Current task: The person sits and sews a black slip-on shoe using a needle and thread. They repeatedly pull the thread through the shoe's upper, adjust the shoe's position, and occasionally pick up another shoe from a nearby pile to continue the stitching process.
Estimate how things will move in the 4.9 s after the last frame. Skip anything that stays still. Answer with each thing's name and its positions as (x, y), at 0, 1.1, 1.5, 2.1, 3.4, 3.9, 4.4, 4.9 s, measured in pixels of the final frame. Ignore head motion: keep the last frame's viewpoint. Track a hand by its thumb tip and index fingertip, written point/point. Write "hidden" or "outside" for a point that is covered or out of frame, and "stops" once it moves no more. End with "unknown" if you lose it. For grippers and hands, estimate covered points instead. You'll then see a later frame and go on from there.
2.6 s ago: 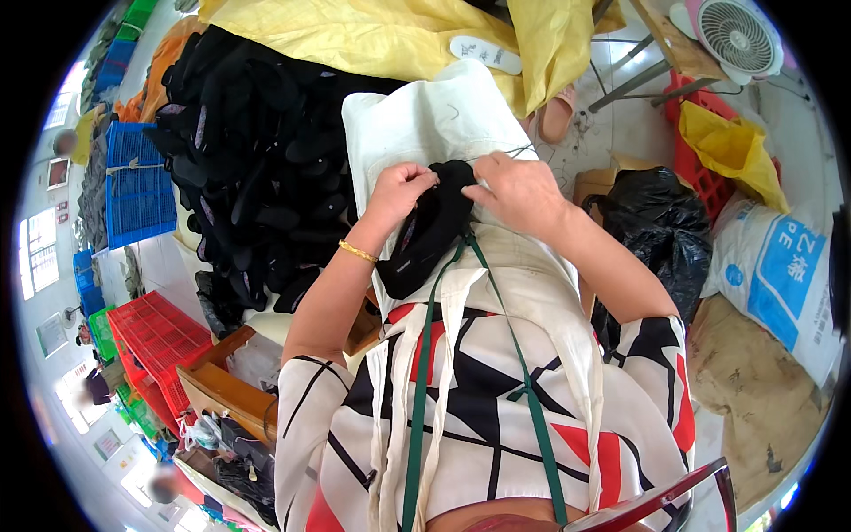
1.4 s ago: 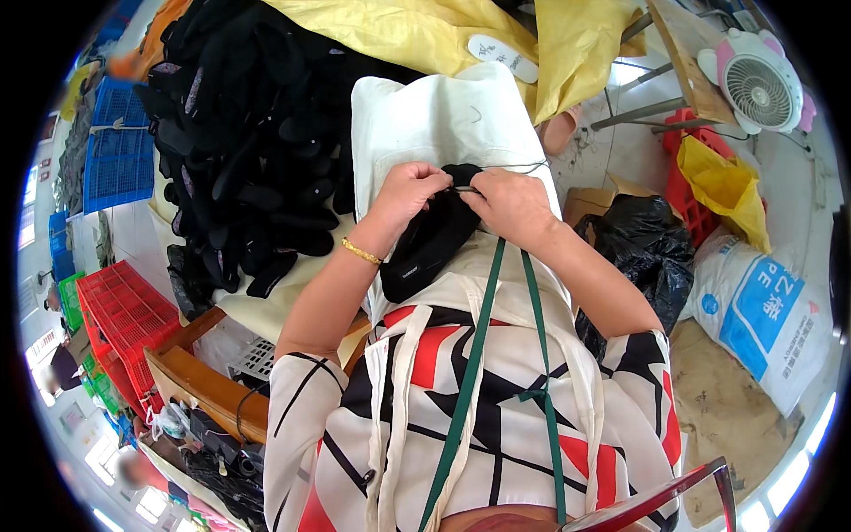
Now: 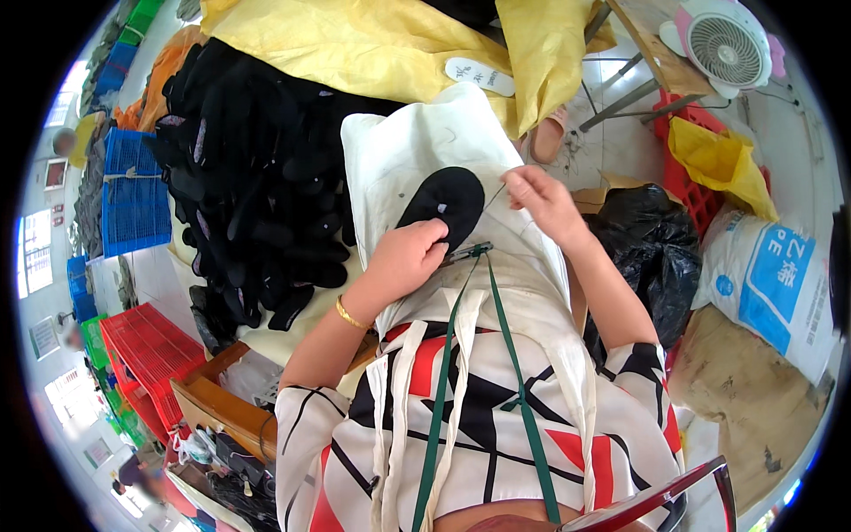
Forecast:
black slip-on shoe: (439, 217) (413, 234) (414, 227) (416, 190) hidden hidden hidden hidden
needle with black thread: (503, 188) (498, 187) (499, 181) (478, 171) (449, 109) (491, 114) (401, 189) (485, 165)
left hand: (440, 246)/(437, 241) (423, 236)/(420, 241) (417, 234)/(423, 226) (361, 196)/(413, 174) (379, 210)/(385, 211) (335, 270)/(340, 271) (379, 214)/(386, 206) (335, 170)/(339, 175)
right hand: (511, 181)/(505, 183) (456, 202)/(458, 208) (453, 210)/(453, 198) (466, 172)/(451, 179) (447, 105)/(445, 117) (490, 112)/(487, 115) (403, 201)/(396, 168) (491, 193)/(496, 166)

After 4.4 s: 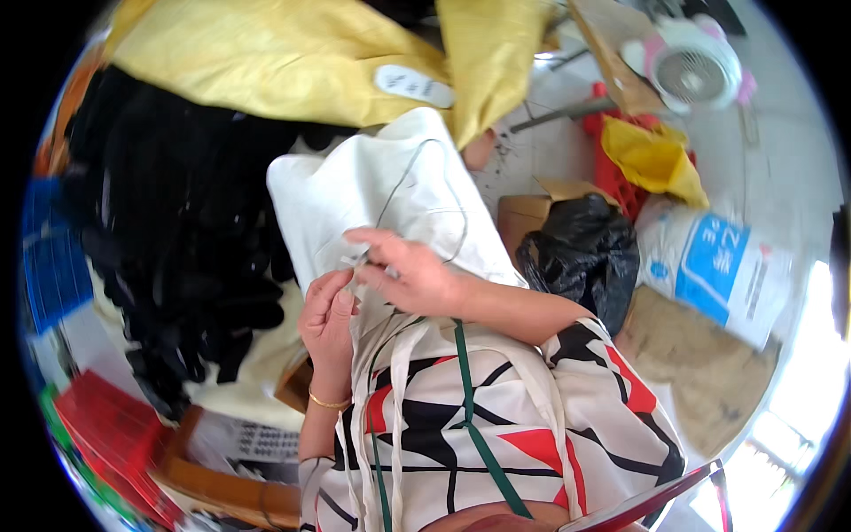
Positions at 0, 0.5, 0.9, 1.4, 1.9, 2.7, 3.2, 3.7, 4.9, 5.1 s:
needle with black thread: (362, 258) (440, 208) hidden hidden hidden hidden hidden hidden (327, 254) (354, 241)
bunch of black fabric bows: hidden hidden hidden hidden hidden (588, 319) (613, 306) (408, 279) (403, 292) (403, 292)
left hand: (341, 290)/(346, 278) (285, 253)/(291, 258) (173, 288)/(185, 292) (198, 278)/(209, 273) (218, 279)/(228, 279) (180, 276)/(188, 275) (62, 415)/(63, 402) unknown
right hand: (368, 274)/(355, 237) (466, 257)/(468, 226) (577, 279)/(582, 275) (548, 246)/(561, 250) (562, 267)/(558, 265) (591, 324)/(593, 304) (608, 322)/(616, 297) (424, 292)/(420, 247) (681, 185)/(681, 196) (644, 185)/(649, 183)

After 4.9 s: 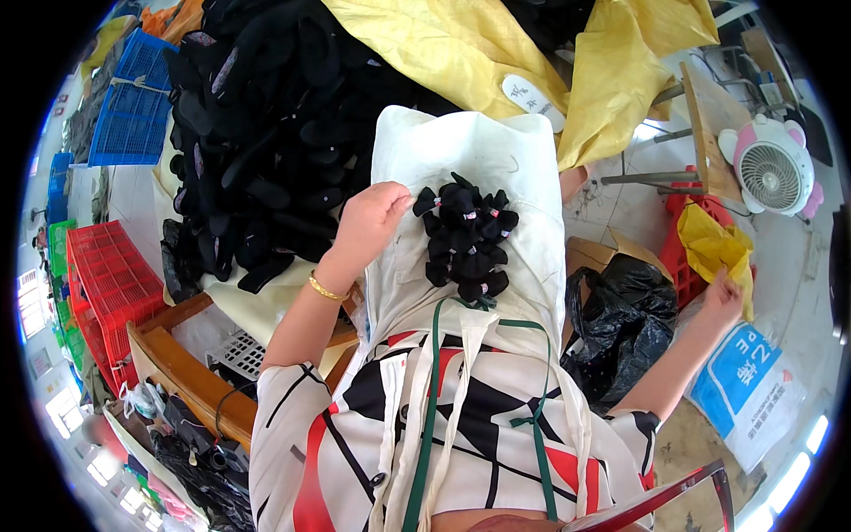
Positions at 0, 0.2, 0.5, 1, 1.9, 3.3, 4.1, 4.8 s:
needle with black thread: (412, 197) (441, 195) (424, 191) (473, 216) (478, 274) (478, 277) (493, 284) (549, 206)
single black fabric bow: (427, 202) (442, 205) (429, 184) (460, 229) (466, 276) (478, 282) (488, 227) (451, 198)
left hand: (414, 208)/(408, 201) (437, 208)/(435, 194) (423, 197)/(420, 187) (459, 235)/(466, 234) (456, 277)/(465, 264) (463, 290)/(468, 277) (462, 234)/(464, 221) (453, 215)/(455, 212)
right hand: (737, 274)/(734, 284) (706, 259)/(710, 259) (481, 220)/(483, 204) (477, 225)/(477, 218) (496, 279)/(487, 273) (484, 282)/(479, 270) (507, 291)/(508, 283) (564, 216)/(567, 202)

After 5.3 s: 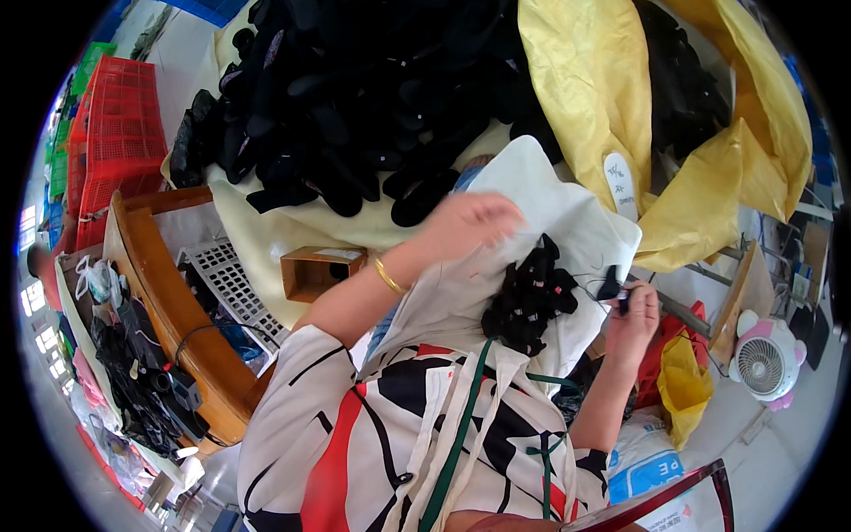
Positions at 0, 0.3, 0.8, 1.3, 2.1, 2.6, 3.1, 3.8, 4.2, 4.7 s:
black slip-on shoe: (424, 197) (424, 197) (427, 202) (445, 206) (514, 246) (511, 246) (510, 249) (513, 253) (509, 252) (497, 261)
needle with black thread: (628, 287) (631, 276) (629, 276) (625, 269) (529, 274) (528, 256) (530, 258) (529, 265) (529, 265) (534, 246)
single black fabric bow: (616, 290) (619, 274) (615, 278) (612, 265) (511, 286) (506, 285) (514, 289) (512, 292) (513, 293) hidden
left hand: (508, 223)/(512, 224) (416, 187)/(418, 190) (419, 220)/(416, 216) (445, 199)/(435, 204) (503, 286)/(505, 272) (511, 242)/(514, 246) (513, 251)/(513, 257) (520, 256)/(515, 264) (518, 251)/(512, 260) (519, 271)/(520, 267)
right hand: (634, 290)/(628, 289) (640, 276)/(633, 277) (639, 274)/(630, 279) (633, 273)/(628, 273) (521, 284)/(522, 273) (536, 272)/(533, 267) (539, 276)/(539, 268) (536, 278)/(536, 269) (535, 279)/(537, 269) (543, 259)/(548, 253)

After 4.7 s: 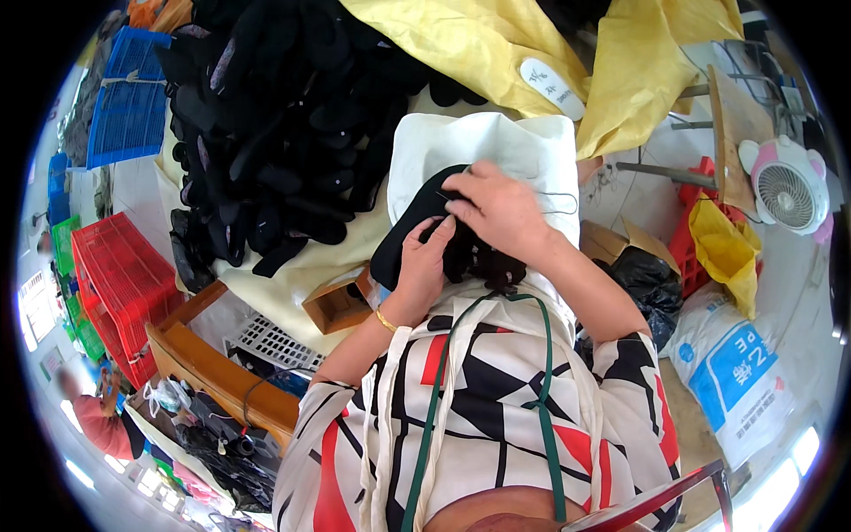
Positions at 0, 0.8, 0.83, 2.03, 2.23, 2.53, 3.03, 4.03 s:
black slip-on shoe: (419, 223) (461, 175) (471, 174) (495, 218) (496, 219) (495, 210) stops
needle with black thread: (444, 194) (735, 228) (712, 230) (558, 246) (560, 249) (505, 255) (504, 254) (510, 258)
single black fabric bow: hidden hidden hidden (490, 245) (488, 245) (489, 243) (489, 244) (497, 265)
left hand: (451, 220)/(455, 216) (481, 187)/(466, 191) (490, 194)/(473, 195) (491, 245)/(488, 241) (484, 239)/(489, 238) (481, 237)/(488, 241) (481, 238)/(488, 241) (503, 259)/(502, 252)
right hand: (459, 200)/(462, 192) (740, 226)/(741, 226) (733, 228)/(737, 226) (563, 252)/(561, 250) (569, 247)/(566, 239) (517, 267)/(511, 259) (515, 265)/(510, 257) (509, 260)/(508, 265)

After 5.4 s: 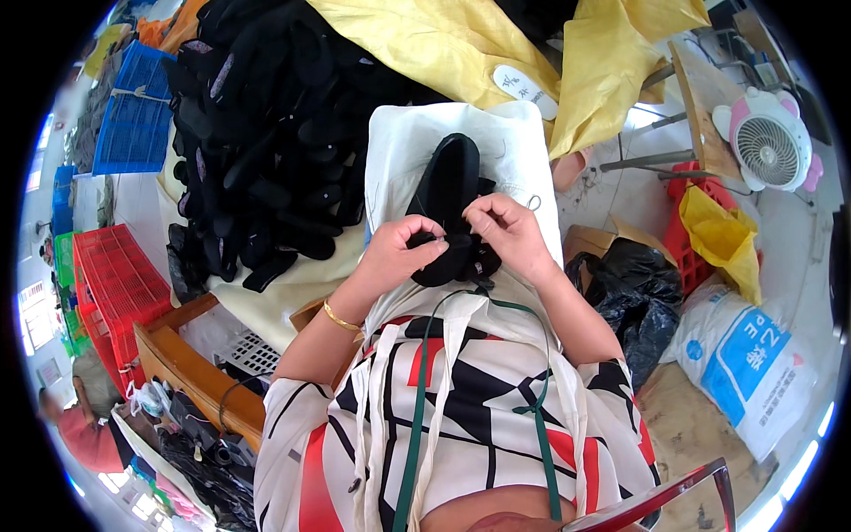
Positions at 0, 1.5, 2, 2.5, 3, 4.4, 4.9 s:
needle with black thread: (465, 213) (454, 247) (446, 258) (445, 259) (440, 259) (637, 154) (466, 205)
single black fabric bow: (445, 241) (443, 271) (440, 275) (440, 274) (436, 275) (433, 267) (435, 262)
left hand: (443, 246)/(441, 239) (426, 276)/(439, 265) (426, 285)/(436, 271) (427, 286)/(435, 269) (421, 284)/(433, 269) (424, 270)/(430, 259) (429, 269)/(425, 255)
right hand: (468, 220)/(466, 218) (469, 252)/(464, 249) (461, 265)/(458, 258) (464, 266)/(456, 259) (451, 262)/(450, 255) (670, 116)/(670, 134) (479, 207)/(470, 206)

